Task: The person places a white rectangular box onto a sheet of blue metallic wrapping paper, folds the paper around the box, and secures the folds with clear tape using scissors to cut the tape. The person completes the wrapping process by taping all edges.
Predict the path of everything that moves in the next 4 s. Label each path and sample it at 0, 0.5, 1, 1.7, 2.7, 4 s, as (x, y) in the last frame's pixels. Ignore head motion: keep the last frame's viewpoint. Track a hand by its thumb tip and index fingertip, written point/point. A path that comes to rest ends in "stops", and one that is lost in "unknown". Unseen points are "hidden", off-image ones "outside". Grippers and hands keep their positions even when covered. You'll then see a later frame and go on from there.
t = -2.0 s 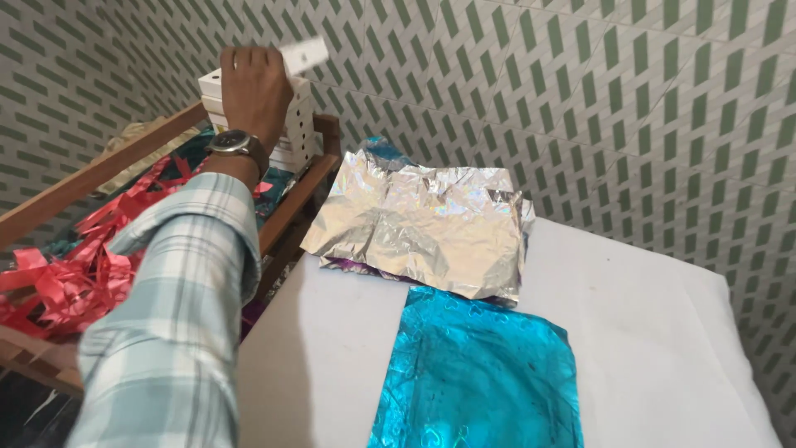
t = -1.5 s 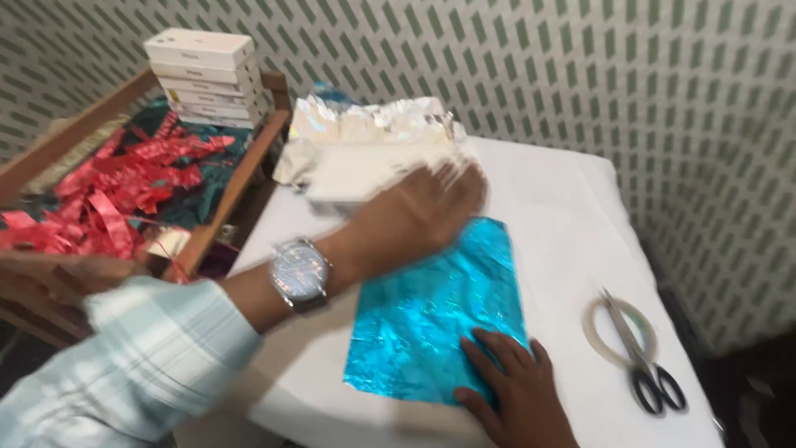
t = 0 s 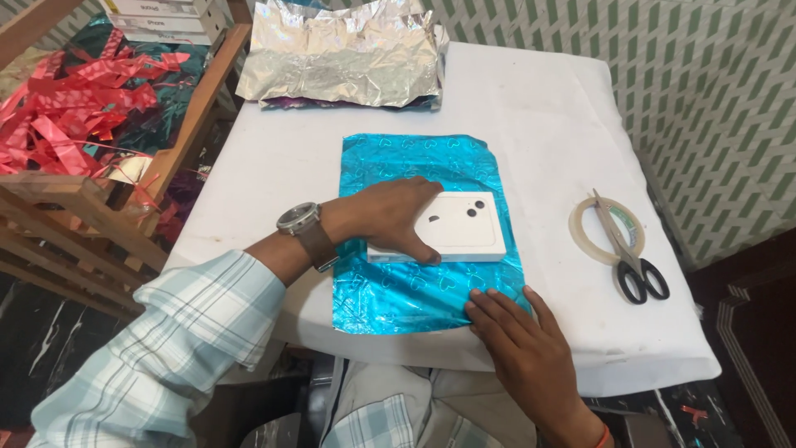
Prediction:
left hand: (430, 264)/(436, 196) (435, 268)/(438, 188) (439, 267)/(439, 190) (435, 310)/(436, 261) (412, 346)/(415, 334) (412, 283)/(413, 266)
right hand: (480, 330)/(471, 306) (444, 329)/(439, 305) (440, 338)/(440, 294) (436, 339)/(439, 325) (450, 335)/(452, 328) (610, 270)/(592, 275)

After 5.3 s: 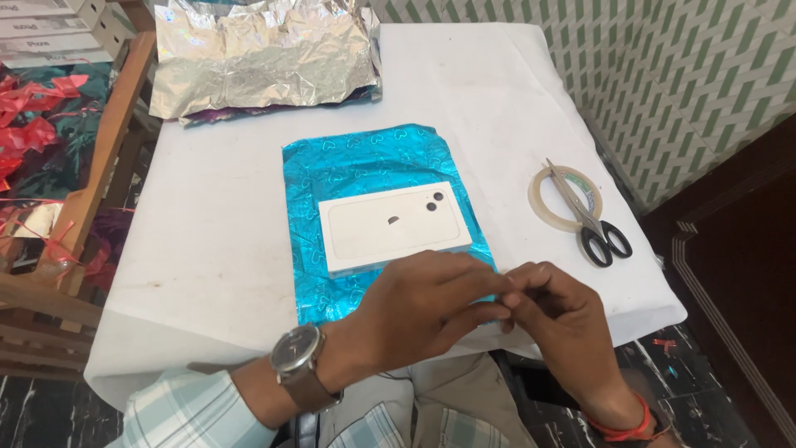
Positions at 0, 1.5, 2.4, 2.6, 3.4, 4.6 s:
left hand: (493, 313)/(504, 288) (418, 234)/(400, 190) (408, 267)/(399, 186) (406, 267)/(397, 189) (415, 268)/(401, 187) (416, 265)/(397, 188)
right hand: (509, 298)/(506, 297) (459, 367)/(458, 309) (429, 348)/(410, 320) (428, 348)/(410, 322) (429, 340)/(412, 320) (425, 340)/(412, 321)

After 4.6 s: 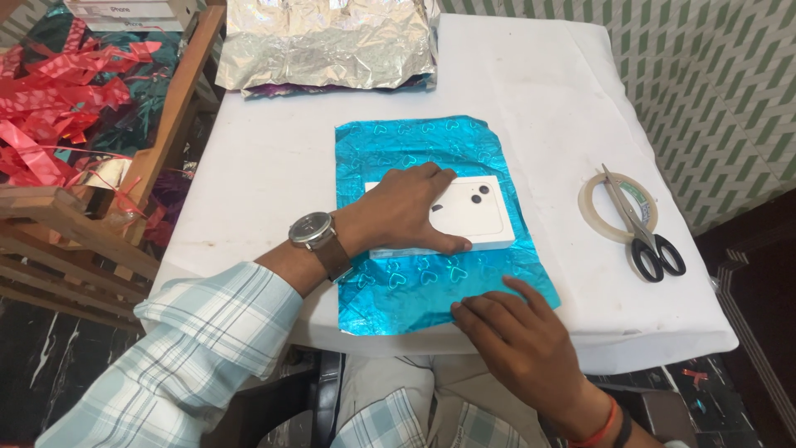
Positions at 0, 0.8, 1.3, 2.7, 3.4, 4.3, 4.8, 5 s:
white iPhone box: (442, 215) (431, 207) (424, 208) (441, 207) stops
blue metallic wrapping paper: (438, 225) (419, 196) (419, 195) (426, 190) (425, 188) (432, 191) stops
left hand: (462, 253)/(449, 177) (440, 176)/(448, 158) (437, 179)/(436, 167) (355, 234)/(339, 216) (458, 231)/(447, 188) stops
right hand: (466, 325)/(456, 304) (448, 208)/(452, 206) (442, 213)/(447, 207) (439, 205)/(454, 198) (448, 207)/(454, 198) (523, 211)/(520, 188) (559, 181)/(569, 161) (469, 263)/(479, 230)

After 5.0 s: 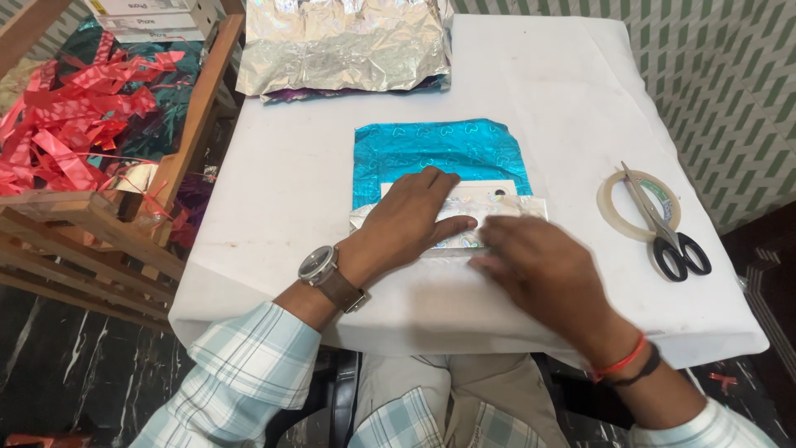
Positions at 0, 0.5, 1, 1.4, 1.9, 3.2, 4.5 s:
left hand: (471, 225)/(458, 184) (460, 214)/(453, 185) (374, 198)/(352, 166) (369, 223)/(346, 178) (353, 233)/(339, 191) (466, 183)/(448, 187) (461, 184)/(449, 184)
right hand: (481, 261)/(490, 228) (456, 265)/(480, 198) (460, 257)/(481, 196) (461, 257)/(480, 197) (458, 256)/(480, 197) (463, 255)/(484, 195) (470, 192)/(475, 152)

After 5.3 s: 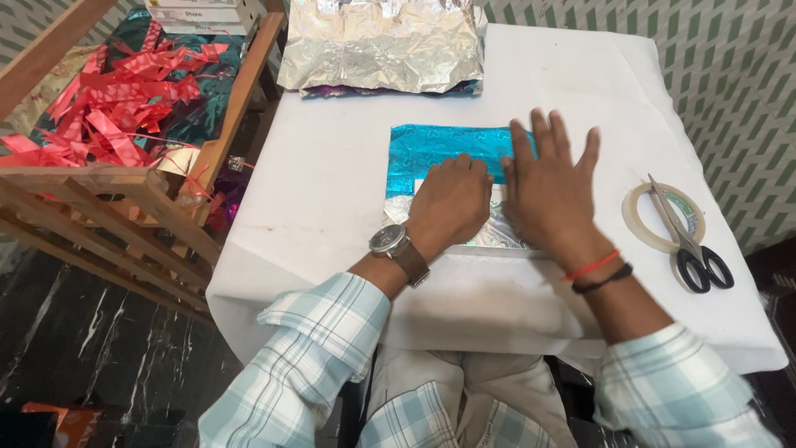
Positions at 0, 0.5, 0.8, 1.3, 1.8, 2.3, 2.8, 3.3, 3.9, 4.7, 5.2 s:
left hand: (489, 181)/(477, 183) (490, 182)/(478, 184) (490, 182)/(478, 185) (491, 182)/(477, 186) (491, 182)/(478, 185) (487, 187)/(474, 186) (446, 175)/(433, 183) (419, 200)/(412, 181) (405, 186)/(395, 211) (395, 186)/(392, 206) (393, 209)/(399, 196)
right hand: (507, 166)/(517, 127) (524, 150)/(537, 128) (514, 163)/(527, 131) (540, 140)/(554, 119) (524, 153)/(536, 131) (480, 274)/(504, 213) (488, 263)/(513, 207) stops

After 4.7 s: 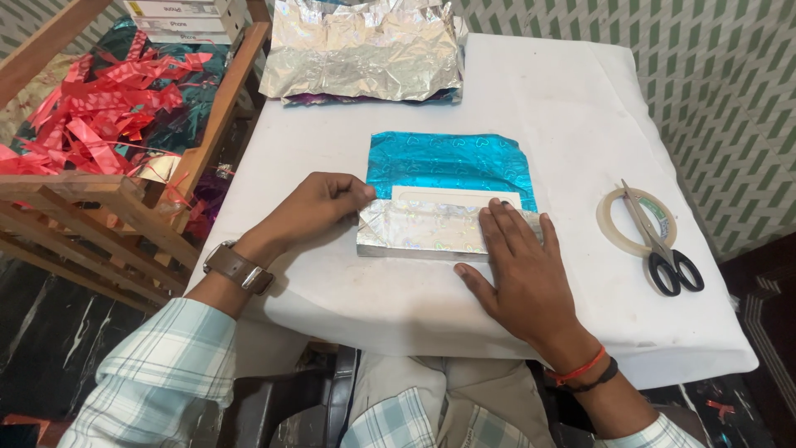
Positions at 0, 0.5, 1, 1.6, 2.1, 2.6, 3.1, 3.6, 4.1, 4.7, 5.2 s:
left hand: (372, 193)/(370, 213) (371, 216)/(377, 204) (369, 209)/(368, 209) (456, 201)/(454, 185) (489, 189)/(468, 181) (488, 186)/(461, 186) (486, 188)/(462, 189) (483, 186)/(461, 191) (510, 174)/(495, 166) (496, 170)/(490, 164) (501, 177)/(497, 173)

